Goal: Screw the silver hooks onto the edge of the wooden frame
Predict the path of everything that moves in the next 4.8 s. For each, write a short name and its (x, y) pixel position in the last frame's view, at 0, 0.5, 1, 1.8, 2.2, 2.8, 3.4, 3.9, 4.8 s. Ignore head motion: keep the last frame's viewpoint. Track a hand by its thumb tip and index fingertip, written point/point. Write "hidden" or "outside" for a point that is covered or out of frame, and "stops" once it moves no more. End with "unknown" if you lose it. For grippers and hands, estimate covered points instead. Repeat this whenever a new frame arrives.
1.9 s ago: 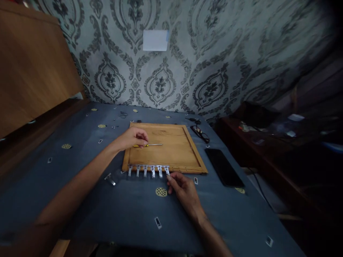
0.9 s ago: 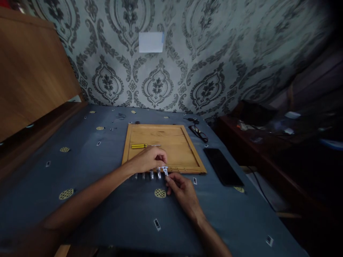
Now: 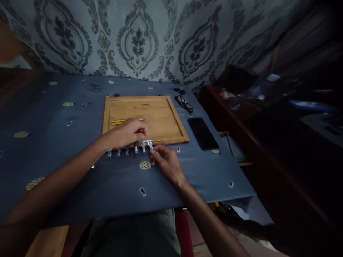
yellow and black screwdriver: (123, 121) (123, 121) (123, 121) (123, 121) (123, 121) (123, 121) (127, 121) (127, 118) (149, 122)
left hand: (143, 137)/(144, 139) (147, 140)/(150, 143) (147, 140)/(150, 144) (149, 141)/(149, 145) (150, 141)/(148, 143) (150, 142)/(148, 144) (129, 116)/(128, 118) (121, 119)/(120, 117) (156, 118)/(152, 121)

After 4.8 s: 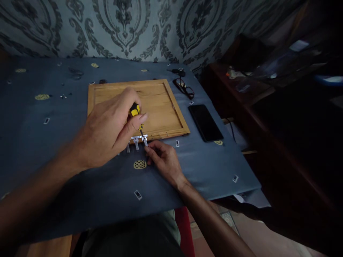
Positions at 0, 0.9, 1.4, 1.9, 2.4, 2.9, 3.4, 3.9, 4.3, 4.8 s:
yellow and black screwdriver: (137, 118) (142, 120) (140, 120) (142, 121) (142, 123) (140, 124) (139, 123) (139, 127) (138, 130) (143, 128)
silver hook: (145, 141) (145, 141) (145, 142) (145, 142) (145, 141) (145, 142) (144, 143) (143, 146) stops
left hand: (144, 113)/(139, 117) (147, 120)/(142, 122) (146, 118)/(141, 121) (148, 122)/(143, 124) (146, 123)/(143, 125) (145, 125)/(143, 121) (147, 122)/(154, 112) (145, 124)/(152, 113) (148, 125)/(156, 117) (155, 125)/(159, 119)
right hand: (144, 147)/(146, 153) (144, 147)/(146, 153) (144, 147)/(146, 153) (144, 147)/(146, 153) (144, 147)/(146, 154) (143, 147)/(146, 154) (140, 147)/(145, 153) (137, 148)/(144, 153) stops

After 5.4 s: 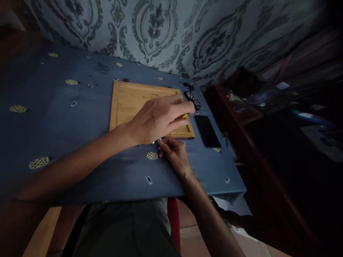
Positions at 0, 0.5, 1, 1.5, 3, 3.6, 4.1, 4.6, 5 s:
left hand: (185, 119)/(188, 115) (179, 115)/(187, 114) (184, 119)/(192, 119) (181, 113)/(185, 116) (189, 122)/(189, 122) (186, 120)/(186, 121) stops

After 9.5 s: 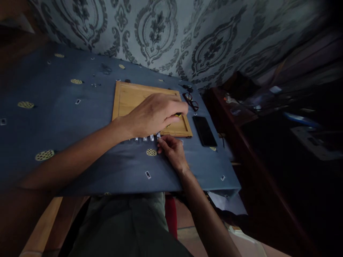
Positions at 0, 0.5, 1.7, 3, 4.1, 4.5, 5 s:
left hand: (177, 117)/(180, 117) (177, 118)/(178, 119) (176, 117)/(176, 114) (173, 118)/(177, 118) (171, 117)/(173, 118) (170, 109)/(172, 116) (170, 105)/(175, 115)

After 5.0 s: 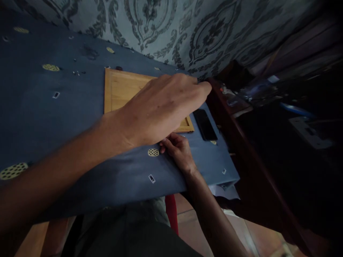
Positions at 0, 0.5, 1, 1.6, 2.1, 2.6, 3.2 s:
yellow and black screwdriver: hidden hidden hidden (186, 108) (195, 113) stops
small screw: hidden hidden hidden (181, 125) (194, 124) (195, 125) (196, 127)
left hand: (183, 98)/(186, 110) (177, 104)/(182, 112) (180, 109)/(182, 113) (189, 106)/(192, 100) (196, 116)/(199, 110) (196, 114)/(211, 107) (197, 113)/(210, 106)

